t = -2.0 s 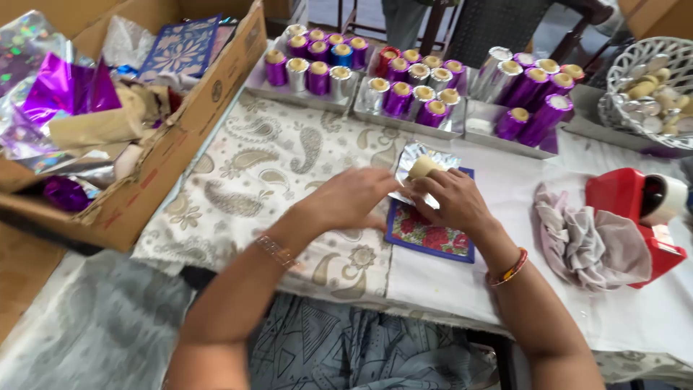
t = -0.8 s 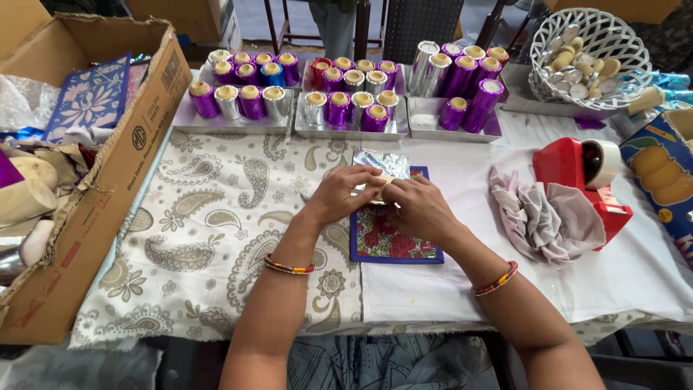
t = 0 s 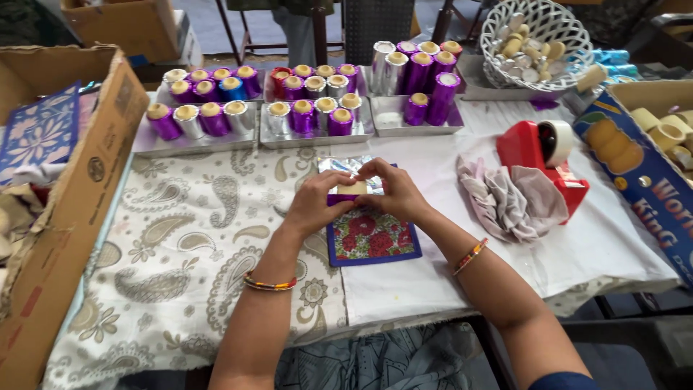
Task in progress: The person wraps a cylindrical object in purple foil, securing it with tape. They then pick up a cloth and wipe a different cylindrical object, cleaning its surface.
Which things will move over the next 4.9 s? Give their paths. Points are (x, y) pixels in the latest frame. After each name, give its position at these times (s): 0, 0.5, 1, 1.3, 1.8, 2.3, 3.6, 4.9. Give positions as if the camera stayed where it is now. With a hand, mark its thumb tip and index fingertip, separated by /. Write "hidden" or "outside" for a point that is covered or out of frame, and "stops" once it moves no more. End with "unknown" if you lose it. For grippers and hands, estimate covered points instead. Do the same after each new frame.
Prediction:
left hand: (354, 204)/(352, 183) (355, 207)/(353, 188) (356, 209)/(355, 188) (355, 204)/(354, 185) (355, 198)/(352, 184) (354, 192)/(355, 180) (349, 185)/(350, 182) (356, 216)/(351, 194)
right hand: (360, 199)/(363, 173) (371, 170)/(353, 164) (384, 153)/(369, 144) (361, 215)/(356, 177) (363, 201)/(355, 178) (365, 196)/(358, 180) (360, 214)/(354, 192) (367, 213)/(359, 194)

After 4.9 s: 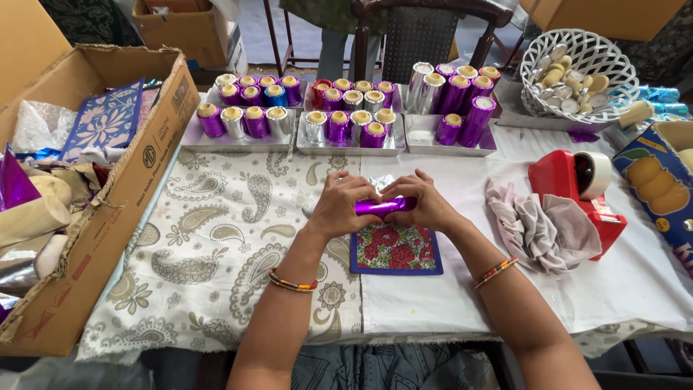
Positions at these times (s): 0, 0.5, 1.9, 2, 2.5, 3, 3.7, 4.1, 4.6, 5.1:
pale wooden cylinder: (382, 205) (383, 209) (387, 215) (386, 214) (386, 217) (384, 219) (385, 217) (388, 224) (380, 221) (379, 217)
purple and silver foil sheet: (383, 202) (387, 210) (387, 215) (386, 214) (386, 218) (385, 221) (387, 223) (388, 224) (380, 219) (380, 218)
left hand: (379, 224)/(376, 203) (375, 226)/(378, 195) (379, 229)/(377, 218) (379, 229)/(376, 217) (381, 230)/(383, 215) (381, 221)/(384, 210) (380, 219)/(384, 205) (381, 218)/(382, 211) (376, 212)/(380, 207) (369, 198)/(373, 204)
right hand: (389, 223)/(384, 203) (394, 217)/(386, 197) (403, 189)/(404, 164) (403, 193)/(400, 173) (396, 192)/(388, 190) (384, 216)/(383, 207) (396, 205)/(389, 202) (390, 220)/(393, 201) (382, 237)/(389, 219) (377, 225)/(377, 206)

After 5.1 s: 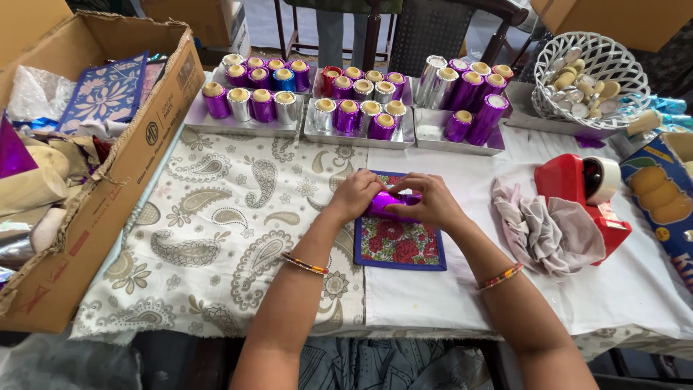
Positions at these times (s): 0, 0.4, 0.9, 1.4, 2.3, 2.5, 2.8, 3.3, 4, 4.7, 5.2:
pale wooden cylinder: (390, 203) (393, 201) (387, 192) (390, 186) (390, 198) (391, 196) (391, 193) (395, 196) (389, 195) stops
purple and silver foil sheet: (391, 204) (394, 203) (387, 192) (390, 186) (391, 201) (391, 199) (391, 195) (395, 198) (389, 199) (386, 198) (386, 192)
left hand: (381, 184)/(384, 190) (390, 216)/(389, 190) (388, 203)/(379, 186) (395, 205)/(384, 163) (384, 215)/(385, 186) (385, 211)/(386, 187) (386, 208)/(383, 184) (384, 220)/(391, 168) (387, 212)/(387, 182) (386, 211)/(380, 180) (387, 203)/(382, 181)
right hand: (389, 210)/(390, 192) (393, 200)/(395, 191) (387, 208)/(393, 185) (396, 203)/(394, 173) (396, 210)/(397, 186) (395, 206)/(395, 180) (398, 209)/(399, 185) (398, 212)/(396, 186) (398, 231)/(396, 220) (396, 211)/(396, 200) (392, 210)/(392, 200)

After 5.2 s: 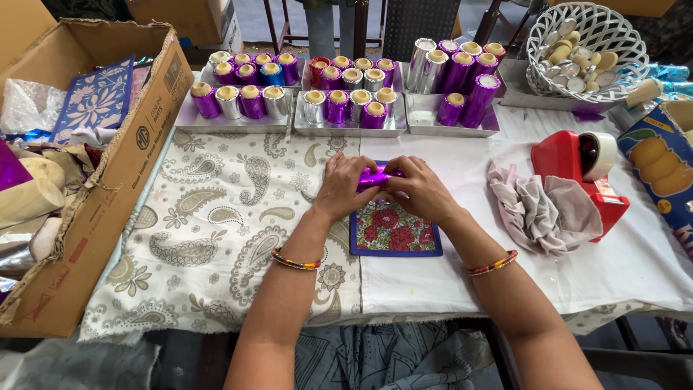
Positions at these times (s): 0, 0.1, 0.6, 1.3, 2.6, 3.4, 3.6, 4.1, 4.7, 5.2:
left hand: (380, 189)/(373, 167) (381, 187)/(373, 165) (380, 180)/(380, 176) (379, 182)/(382, 176) (379, 180)/(381, 175) (382, 179)/(386, 162) (381, 179)/(388, 161) (388, 185)/(380, 162) (386, 180)/(383, 169) (381, 183)/(377, 169)
right hand: (385, 196)/(384, 186) (388, 209)/(389, 195) (391, 214)/(389, 204) (410, 210)/(393, 193) (395, 188)/(394, 181) (395, 180)/(402, 177) (393, 179)/(394, 155) (397, 180)/(392, 163) (395, 178)/(393, 164) (530, 180)/(554, 177)

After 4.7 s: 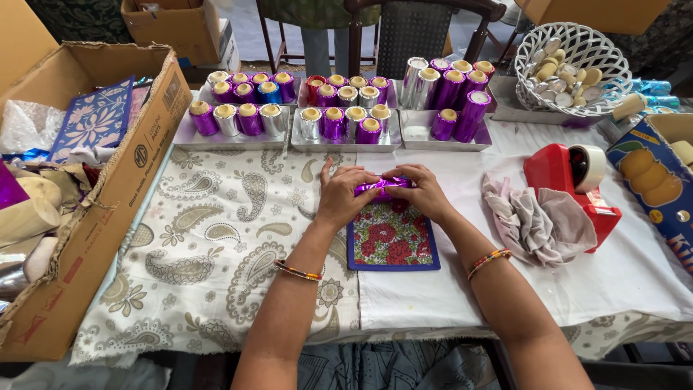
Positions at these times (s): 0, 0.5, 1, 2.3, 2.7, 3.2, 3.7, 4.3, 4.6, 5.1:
pale wooden cylinder: (381, 190) (380, 189) (383, 189) (383, 187) (379, 189) (376, 186) (373, 186) (367, 184) stops
purple and silver foil sheet: (381, 190) (380, 189) (383, 189) (383, 187) (379, 189) (376, 186) (373, 186) (367, 184) stops
piece of clear tape: hidden hidden (596, 182) (592, 208) (513, 208) (380, 187) (378, 185) (373, 183) stops
left hand: (379, 192)/(377, 181) (375, 194)/(371, 181) stops
right hand: (389, 190)/(386, 176) (519, 189)/(541, 185) (602, 178)/(610, 187) (588, 216)/(589, 220) (515, 209)/(517, 204) (385, 191)/(387, 172) (380, 186)/(385, 179) (379, 181)/(388, 182) stops

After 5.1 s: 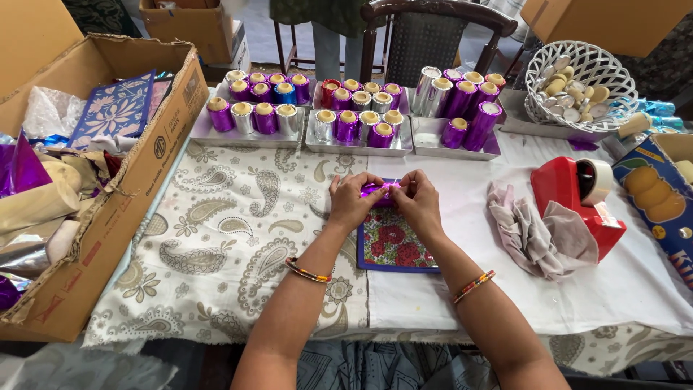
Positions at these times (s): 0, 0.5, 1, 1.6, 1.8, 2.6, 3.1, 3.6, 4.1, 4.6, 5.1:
pale wooden cylinder: (381, 192) (381, 193) (387, 193) (387, 192) (385, 194) (384, 196) (374, 172) (387, 189) (381, 190) stops
left hand: (385, 189)/(379, 184) (385, 189)/(379, 184) (386, 190)/(381, 185) (383, 189)/(379, 185) (384, 189)/(376, 175) (384, 195)/(373, 167) (388, 192)/(352, 147) (391, 211)/(382, 165) (379, 193)/(375, 161) (391, 195)/(381, 156) (384, 190)/(378, 152)
right hand: (392, 186)/(401, 187) (389, 188)/(402, 188) (388, 189)/(410, 180) (385, 204)/(410, 182) (384, 208)/(387, 191) (379, 214)/(390, 169) (382, 204)/(393, 166) (389, 197)/(403, 171) (396, 187)/(400, 171) (400, 178)/(400, 170) (394, 188)/(396, 172)

